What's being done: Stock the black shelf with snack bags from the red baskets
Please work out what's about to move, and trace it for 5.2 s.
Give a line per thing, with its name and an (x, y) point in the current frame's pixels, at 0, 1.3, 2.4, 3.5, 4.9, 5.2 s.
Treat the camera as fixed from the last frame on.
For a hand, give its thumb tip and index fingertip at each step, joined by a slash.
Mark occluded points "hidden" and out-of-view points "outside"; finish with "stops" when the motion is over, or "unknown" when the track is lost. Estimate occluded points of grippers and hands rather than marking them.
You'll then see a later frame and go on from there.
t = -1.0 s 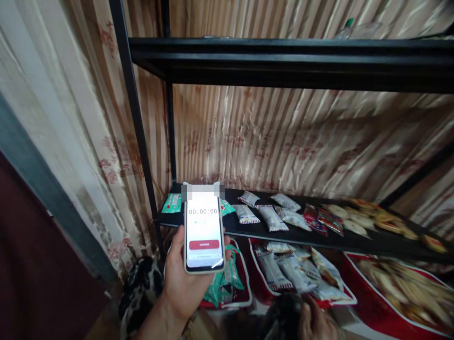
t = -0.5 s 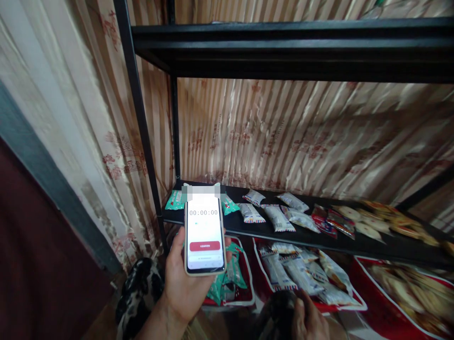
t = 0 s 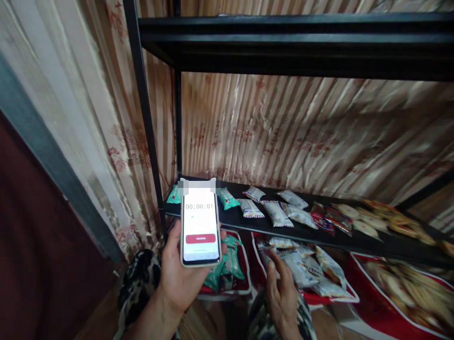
smartphone in a white case: (199, 223) (201, 211) (199, 209) (235, 174) (306, 31) (321, 3)
left hand: (183, 222)/(203, 214) (186, 210)/(205, 203) (185, 208)/(202, 200) (217, 166)/(241, 166) (270, 29)/(324, 14) (280, 3)/outside
right hand: (269, 265)/(266, 253) (248, 267)/(249, 270) (247, 267)/(248, 271) (253, 210)/(263, 209) (325, 88)/(344, 87) (346, 49)/(363, 53)

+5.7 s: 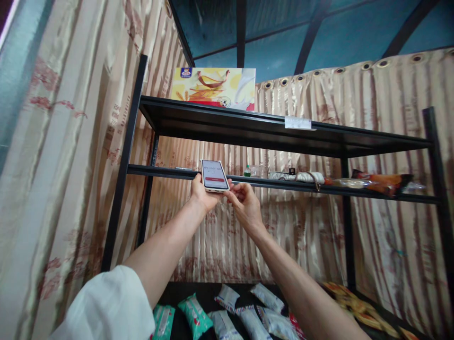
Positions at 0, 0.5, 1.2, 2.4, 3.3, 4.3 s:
smartphone in a white case: (214, 176) (215, 176) (214, 174) (205, 172) hidden hidden
teal snack bag: (162, 322) (162, 322) (162, 322) (162, 322) (162, 322) (140, 285)
left hand: (202, 174)/(220, 170) (207, 173)/(220, 169) (207, 167)/(217, 166) (177, 206)/(184, 211) (133, 317)/(134, 319) (129, 332)/(129, 320)
right hand: (226, 190)/(234, 192) (225, 184)/(232, 187) (224, 174)/(230, 178) (214, 172)/(218, 176) (204, 311)/(204, 311) (154, 313)/(145, 303)

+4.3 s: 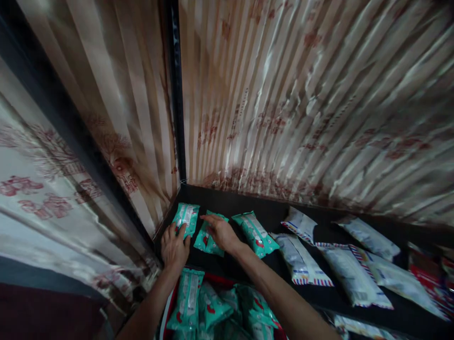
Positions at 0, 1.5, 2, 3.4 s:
teal snack bag: (186, 218) (193, 172) (193, 173) (193, 169)
left hand: (186, 235)/(184, 224) (191, 191)/(188, 183) (191, 191)/(189, 184) (220, 256)/(217, 238)
right hand: (210, 228)/(198, 217) (201, 180)/(199, 180) (199, 184)/(199, 181) (259, 238)/(252, 226)

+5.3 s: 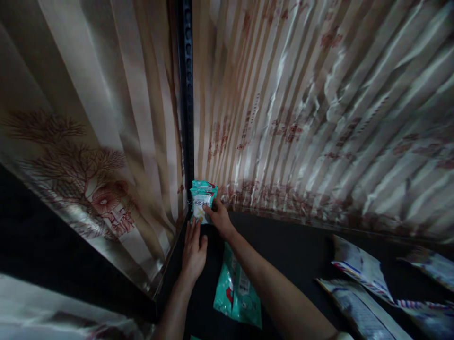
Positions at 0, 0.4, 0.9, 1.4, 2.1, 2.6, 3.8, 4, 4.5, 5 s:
teal snack bag: (236, 291) (236, 291) (236, 291) (283, 295) (286, 298) stops
teal snack bag: outside outside outside outside outside hidden (214, 299) (221, 256) (204, 224) (195, 216)
left hand: (202, 236)/(200, 220) (201, 234)/(198, 218) (199, 257)/(201, 242) outside outside unknown
right hand: (203, 205)/(205, 200) (203, 206)/(206, 200) (218, 263)/(216, 246) outside/(258, 323) outside outside outside/(233, 293) (228, 276)/(233, 251) (205, 232)/(211, 224) (196, 222)/(203, 216)

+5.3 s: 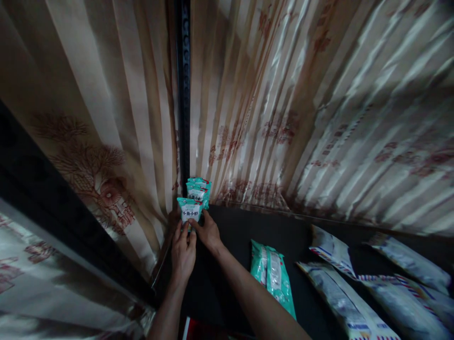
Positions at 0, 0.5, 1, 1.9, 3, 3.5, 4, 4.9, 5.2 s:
teal snack bag: hidden hidden hidden outside (231, 284) (191, 232) (183, 228) stops
left hand: (192, 232)/(191, 221) (195, 242)/(194, 229) outside outside (221, 303)/(207, 267) (194, 263)/(190, 244) (186, 252)/(182, 236) (185, 254)/(178, 238) (194, 297)/(200, 279)
right hand: (191, 219)/(199, 209) (210, 234)/(212, 223) outside outside (234, 297)/(233, 282) (193, 241)/(197, 237) (185, 236)/(191, 231) (195, 257)/(198, 240) outside/(231, 320)

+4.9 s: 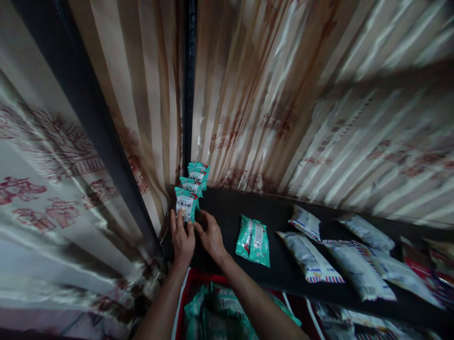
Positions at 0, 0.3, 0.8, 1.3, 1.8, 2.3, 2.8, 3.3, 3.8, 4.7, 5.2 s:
teal snack bag: outside outside outside outside outside (226, 307) (202, 246) (182, 219) (181, 217) (182, 222) (182, 222)
left hand: (188, 221)/(182, 210) (196, 246)/(200, 236) outside outside (233, 316)/(239, 336) (218, 305)/(216, 286) (192, 255)/(188, 237) (184, 250)/(181, 232) (182, 247)/(180, 231) (193, 264)/(194, 248) (257, 337)/(265, 319)
right hand: (197, 223)/(199, 212) (228, 275)/(223, 263) outside outside outside/(241, 331) (233, 318)/(228, 289) (203, 260)/(209, 240) (184, 230)/(191, 216) (183, 229)/(191, 215) (225, 264)/(224, 253) outside/(300, 321)

